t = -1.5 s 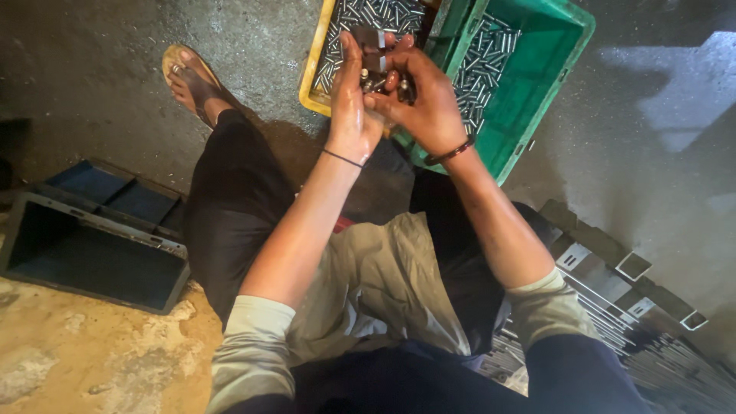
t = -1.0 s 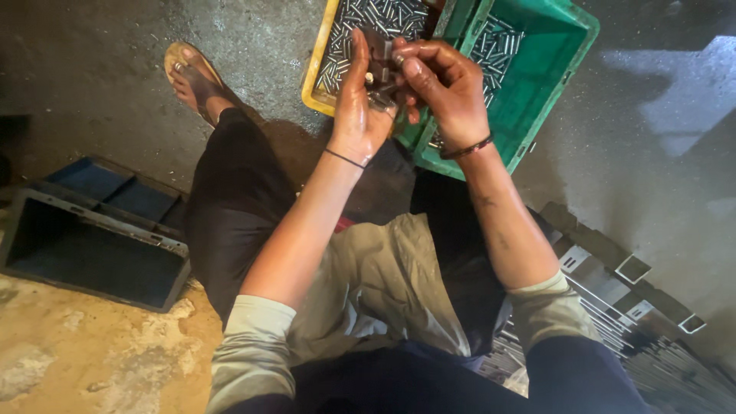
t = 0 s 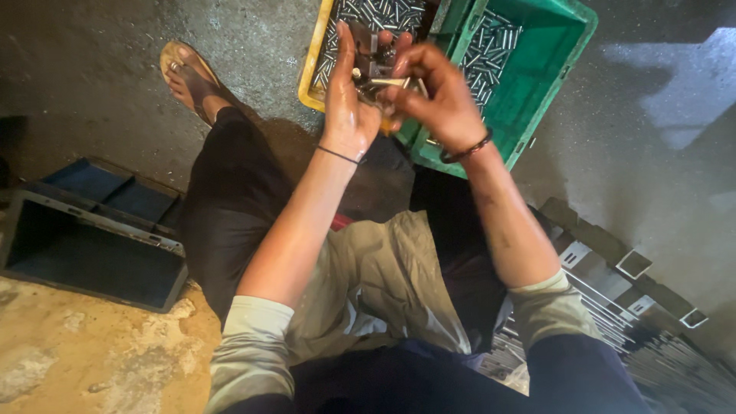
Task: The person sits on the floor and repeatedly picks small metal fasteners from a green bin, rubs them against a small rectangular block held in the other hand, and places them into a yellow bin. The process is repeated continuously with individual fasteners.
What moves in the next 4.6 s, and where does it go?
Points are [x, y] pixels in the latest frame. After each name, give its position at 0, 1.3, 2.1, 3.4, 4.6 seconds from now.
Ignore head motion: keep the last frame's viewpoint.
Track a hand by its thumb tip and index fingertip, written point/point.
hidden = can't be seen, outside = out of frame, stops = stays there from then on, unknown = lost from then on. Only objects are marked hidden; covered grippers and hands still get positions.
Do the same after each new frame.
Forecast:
small rectangular metal gauge block: [366, 48] [370, 51] [379, 60] [355, 51] [372, 67]
left hand: [335, 41]/[383, 44] [341, 40]/[384, 42] [350, 35]/[392, 53] [325, 41]/[360, 30] [341, 40]/[385, 53]
right hand: [389, 91]/[397, 73] [374, 105]/[383, 89] [404, 67]/[395, 54] [370, 108]/[370, 83] [394, 91]/[406, 68]

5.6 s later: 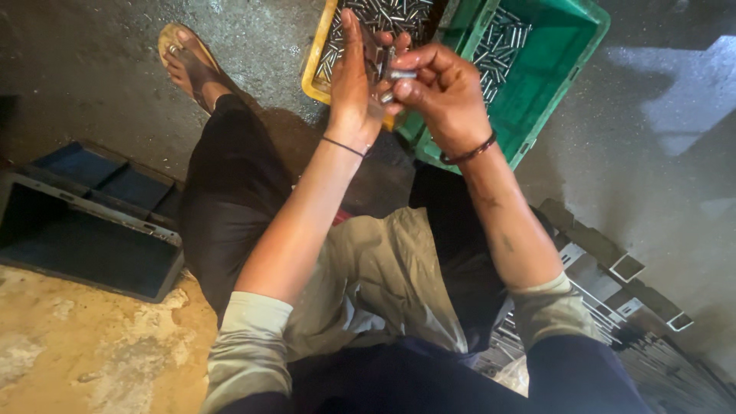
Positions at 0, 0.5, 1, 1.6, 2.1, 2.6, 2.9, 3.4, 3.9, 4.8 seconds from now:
small rectangular metal gauge block: [373, 53] [378, 59] [362, 45] [374, 33] [378, 28] [390, 36] [397, 33] [409, 11] [414, 26] [413, 63]
handful of small steel pins: [388, 87] [393, 93] [382, 64] [382, 58] hidden hidden hidden [429, 31] [430, 46] [423, 93]
left hand: [342, 23]/[384, 48] [348, 26]/[389, 43] [333, 28]/[377, 30] [348, 9]/[385, 25] outside/[390, 7] outside/[393, 20] outside/[404, 20] outside/[408, 2] outside/[413, 18] [387, 17]/[415, 49]
right hand: [401, 77]/[401, 59] [399, 81]/[396, 67] [389, 77]/[400, 39] [377, 75]/[385, 51] [401, 34]/[395, 15] [401, 45]/[404, 29] [407, 36]/[406, 20] [430, 46]/[438, 16] [431, 59]/[447, 38] [461, 108]/[461, 91]

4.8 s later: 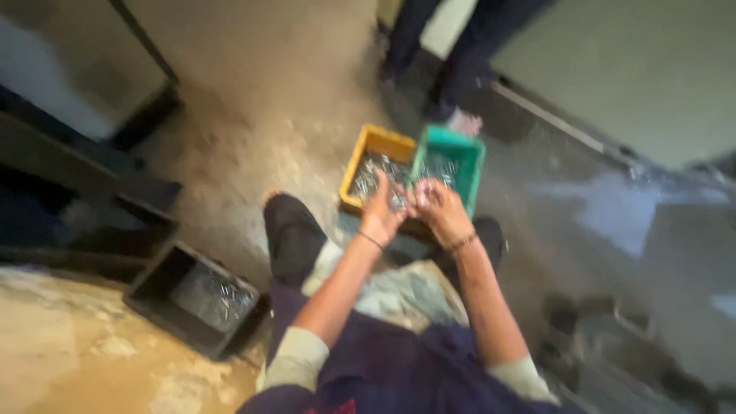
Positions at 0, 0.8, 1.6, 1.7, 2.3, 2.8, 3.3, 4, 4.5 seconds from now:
small rectangular metal gauge block: [397, 193] [392, 199] [397, 205] [399, 203] [402, 202] [391, 199] [395, 207] [394, 202] [395, 208]
handful of small steel pins: [403, 202] [399, 208] [404, 219] [403, 218] [398, 214] [394, 211] [402, 222] hidden hidden
left hand: [380, 174]/[397, 187] [378, 182]/[396, 196] [384, 186]/[408, 198] [386, 185]/[406, 198] [386, 184]/[402, 196] [376, 186]/[397, 196] [382, 188]/[401, 202] stops
right hand: [419, 200]/[419, 194] [403, 215]/[412, 202] [410, 210]/[408, 204] [409, 209]/[408, 204] [412, 206]/[409, 206] [400, 215]/[405, 208] [410, 209]/[404, 205] [402, 220]/[401, 216] [408, 213]/[403, 206]

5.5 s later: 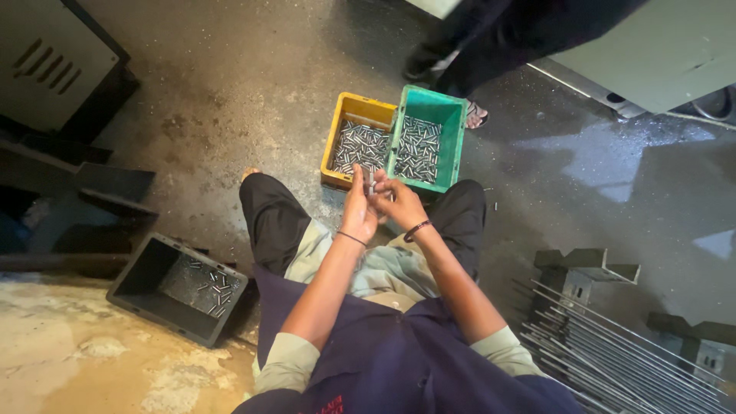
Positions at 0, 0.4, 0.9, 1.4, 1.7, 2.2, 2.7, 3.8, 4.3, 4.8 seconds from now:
small rectangular metal gauge block: [369, 182] [368, 183] [373, 184] [376, 185] [362, 183] [374, 184] [371, 185] [371, 144] [355, 136] [337, 129]
handful of small steel pins: hidden [395, 200] [392, 206] [394, 205] [395, 204] [394, 191] [391, 209] [377, 171] [375, 144] hidden
left hand: [353, 168]/[380, 175] [353, 171]/[378, 178] [356, 171]/[383, 178] [362, 171]/[386, 182] [345, 167]/[364, 171] [361, 171]/[389, 168] [356, 173]/[384, 178] [361, 129]/[373, 146] [349, 116]/[360, 131] [322, 111]/[333, 123]
right hand: [375, 200]/[378, 189] [395, 186]/[380, 181] [388, 190]/[380, 185] [387, 188]/[381, 183] [401, 178]/[391, 190] [380, 191]/[385, 180] [383, 187]/[378, 183] [378, 150]/[374, 147] [381, 135]/[376, 141] [406, 116]/[406, 113]

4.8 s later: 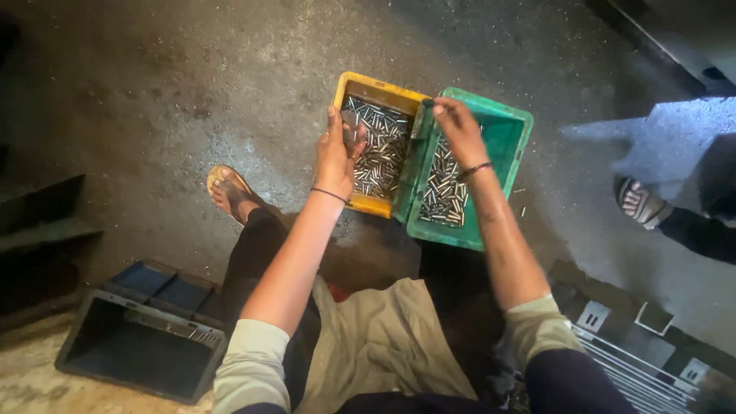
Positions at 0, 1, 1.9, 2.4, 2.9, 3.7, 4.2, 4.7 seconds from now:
small rectangular metal gauge block: [348, 135] [361, 117] [362, 111] [362, 113] [362, 112] [355, 109] [397, 118] [376, 120]
handful of small steel pins: hidden hidden hidden hidden hidden [447, 174] [468, 145] [381, 145]
left hand: [328, 109]/[343, 124] [339, 103]/[359, 112] [340, 104]/[356, 115] [341, 103]/[357, 115] [339, 103]/[355, 115] [333, 100]/[350, 111] [378, 123]/[394, 120] [360, 121]/[385, 123]
right hand: [438, 112]/[437, 104] [424, 194]/[431, 164] [422, 201]/[433, 173] [418, 205]/[426, 173] [421, 192]/[437, 179] [435, 177]/[435, 170] [452, 149]/[463, 137] [381, 162]/[384, 156]

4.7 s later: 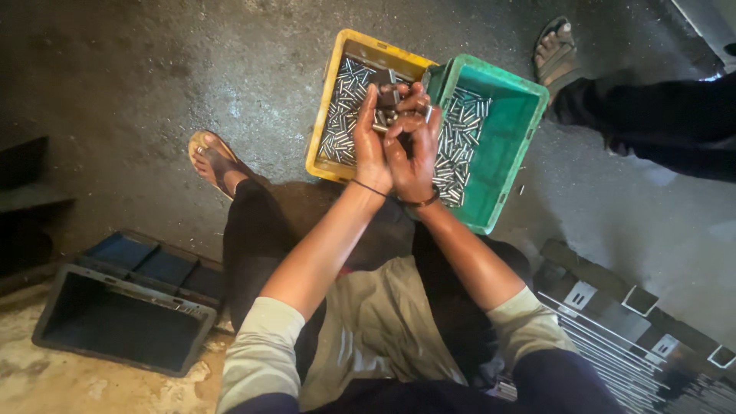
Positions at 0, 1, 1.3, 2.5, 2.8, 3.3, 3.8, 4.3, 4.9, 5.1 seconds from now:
small rectangular metal gauge block: [386, 89] [395, 105] [397, 110] [368, 118] [392, 126] [390, 117] [392, 117] [389, 123] [363, 111] [366, 113]
handful of small steel pins: [391, 118] [390, 141] [389, 146] [369, 153] [382, 161] [384, 154] [384, 158] [381, 159] [366, 145] [365, 149]
left hand: [369, 88]/[397, 93] [372, 97]/[396, 109] [376, 96]/[401, 110] [346, 108]/[369, 122] [370, 110]/[388, 126] [369, 104]/[390, 122] [370, 113]/[393, 127] [367, 109]/[391, 122] [341, 102]/[364, 115] [346, 104]/[368, 117]
right hand: [388, 138]/[393, 133] [417, 110]/[419, 99] [419, 119]/[417, 108] [402, 134]/[394, 125] [413, 135]/[407, 122] [419, 143]/[412, 134] [399, 146]/[400, 140] [412, 127]/[404, 117] [396, 142]/[394, 140] [372, 172]/[373, 151]

